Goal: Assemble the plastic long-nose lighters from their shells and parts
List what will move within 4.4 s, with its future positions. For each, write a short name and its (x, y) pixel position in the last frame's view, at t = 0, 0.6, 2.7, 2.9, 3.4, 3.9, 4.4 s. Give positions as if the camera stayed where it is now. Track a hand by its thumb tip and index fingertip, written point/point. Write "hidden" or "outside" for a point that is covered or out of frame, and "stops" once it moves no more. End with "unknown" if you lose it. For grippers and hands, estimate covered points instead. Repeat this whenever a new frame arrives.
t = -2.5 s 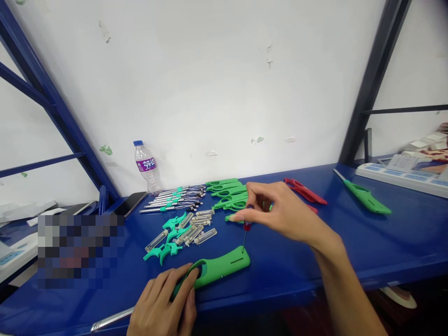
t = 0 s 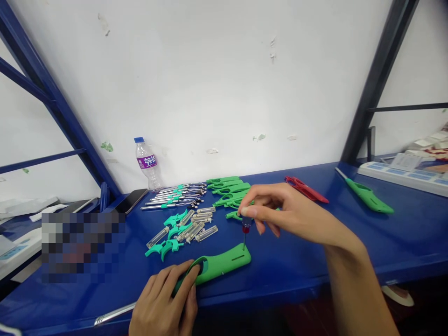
assembled green long-nose lighter: (208, 267) (208, 266) (209, 228) (217, 223) (198, 225) (261, 171) (265, 172)
small screwdriver with clear purple handle: (246, 228) (246, 226) (236, 235) stops
left hand: (187, 282)/(199, 266) (186, 283)/(199, 266) (195, 234)/(190, 222) (191, 228)/(202, 215) (166, 223)/(178, 214) (168, 228)/(186, 227) (171, 231)/(188, 237)
right hand: (239, 214)/(242, 220) (241, 211)/(236, 220) (238, 221)/(225, 223) (245, 220)/(235, 210) (238, 228)/(212, 221) (259, 195)/(273, 182) (264, 202)/(276, 185)

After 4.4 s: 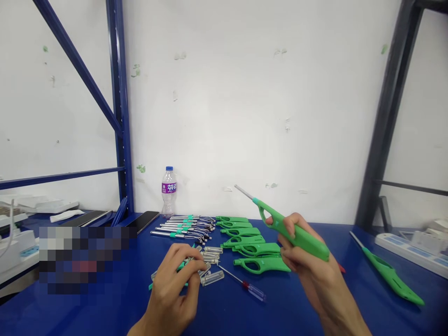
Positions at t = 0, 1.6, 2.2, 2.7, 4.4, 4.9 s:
assembled green long-nose lighter: (283, 225) hidden hidden hidden (408, 283) (408, 283)
green lighter shell half: (259, 249) (259, 249) (259, 249) (259, 249) (271, 248) (279, 248)
left hand: (192, 262)/(207, 273) (200, 266)/(211, 280) (201, 265)/(211, 279) (167, 239)/(171, 238) (179, 239)/(180, 230) (180, 237)/(181, 228)

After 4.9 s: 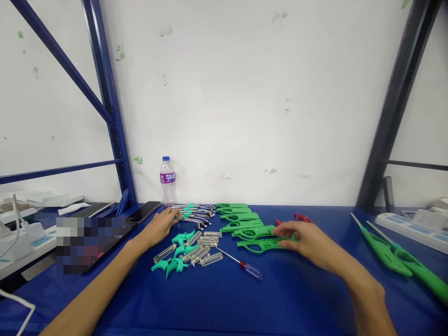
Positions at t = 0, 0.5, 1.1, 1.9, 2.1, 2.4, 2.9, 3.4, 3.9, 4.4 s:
green lighter shell half: (267, 245) (268, 250) (276, 253) (241, 291) (242, 288) (242, 296) (243, 298) stops
green lighter shell half: (274, 231) (300, 239) (296, 241) stops
metal lighter nozzle with teal collar and wires: (180, 217) (178, 211) (175, 207) (187, 260) (194, 267) (197, 278) (200, 277) (203, 285) (205, 286) (206, 290)
left hand: (181, 225)/(181, 216) (183, 217)/(182, 208) (175, 213)/(180, 207) (187, 265)/(201, 254) (189, 271)/(206, 260) (190, 281)/(206, 276) (191, 284)/(208, 276) (194, 289)/(209, 284) (200, 288)/(206, 292) (199, 291)/(202, 301)
right hand: (281, 244)/(273, 236) (276, 263)/(268, 245) (281, 261)/(287, 257) (256, 311)/(241, 285) (259, 311)/(244, 284) (253, 309)/(241, 279) (240, 289)/(238, 283) (246, 302)/(242, 293) (247, 297)/(241, 289) (246, 304)/(243, 293)

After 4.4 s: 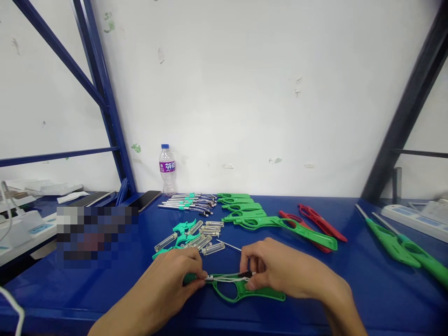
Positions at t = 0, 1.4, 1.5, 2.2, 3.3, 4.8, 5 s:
left hand: (200, 278)/(204, 287) (209, 286)/(203, 281) (208, 285)/(203, 281) (216, 276)/(207, 282) stops
right hand: (249, 291)/(245, 281) (249, 298)/(244, 285) (248, 298)/(244, 285) (248, 300)/(245, 286) (252, 284)/(240, 269) (251, 272)/(242, 267) (255, 280)/(248, 275)

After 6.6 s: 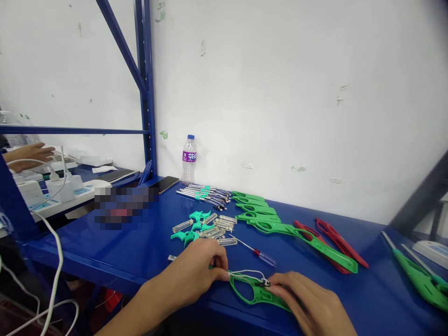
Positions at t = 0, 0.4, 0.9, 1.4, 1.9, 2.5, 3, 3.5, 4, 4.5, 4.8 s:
green lighter shell half: (260, 292) (260, 292) (262, 291) (262, 291) (261, 291) (261, 290) (261, 290) (264, 290) (265, 292) (267, 295) (268, 296)
teal plastic trigger: (188, 238) (188, 238) (188, 238) (188, 238) (190, 236) (194, 233) (203, 222) (250, 279) (253, 283) (256, 287) (259, 286)
left hand: (228, 277)/(227, 276) (230, 274)/(235, 279) (238, 281)/(250, 290) (236, 290)/(253, 289) (211, 235)/(218, 238) (197, 238)/(199, 236) (206, 223)/(206, 223) (239, 273)/(252, 278) (239, 275)/(249, 280) (243, 280)/(247, 285) (244, 280)/(247, 288)
right hand: (274, 290)/(268, 287) (272, 289)/(269, 288) (268, 287)/(269, 294) (270, 291)/(270, 295) (270, 289)/(269, 294) (272, 289)/(268, 293) (273, 288)/(269, 290) (273, 285)/(269, 288) (274, 288)/(270, 293) (278, 289)/(273, 293) (276, 289)/(274, 297)

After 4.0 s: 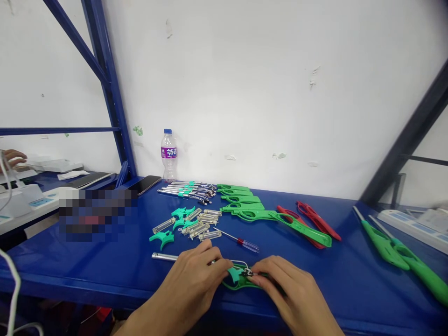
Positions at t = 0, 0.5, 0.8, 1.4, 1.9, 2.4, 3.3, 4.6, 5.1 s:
green lighter shell half: (246, 281) (249, 284) (249, 285) (251, 286) (251, 286) (252, 286) (251, 286) (250, 290) (251, 294)
teal plastic trigger: (235, 274) (238, 277) (241, 276) (241, 278) (241, 276) (244, 279) (242, 270) (241, 278) (241, 280)
left hand: (222, 268)/(232, 272) (227, 272)/(230, 277) (227, 272)/(229, 280) (227, 272)/(233, 280) (226, 272)/(232, 281) (233, 271)/(237, 279) (227, 262)/(238, 265) (225, 268)/(237, 276) (215, 267)/(234, 275)
right hand: (254, 276)/(252, 281) (257, 277)/(254, 281) (256, 276)/(255, 284) (258, 278)/(256, 285) (257, 278)/(257, 284) (255, 281)/(255, 282) (272, 270)/(260, 284) (255, 281)/(252, 288) (256, 284)/(254, 291)

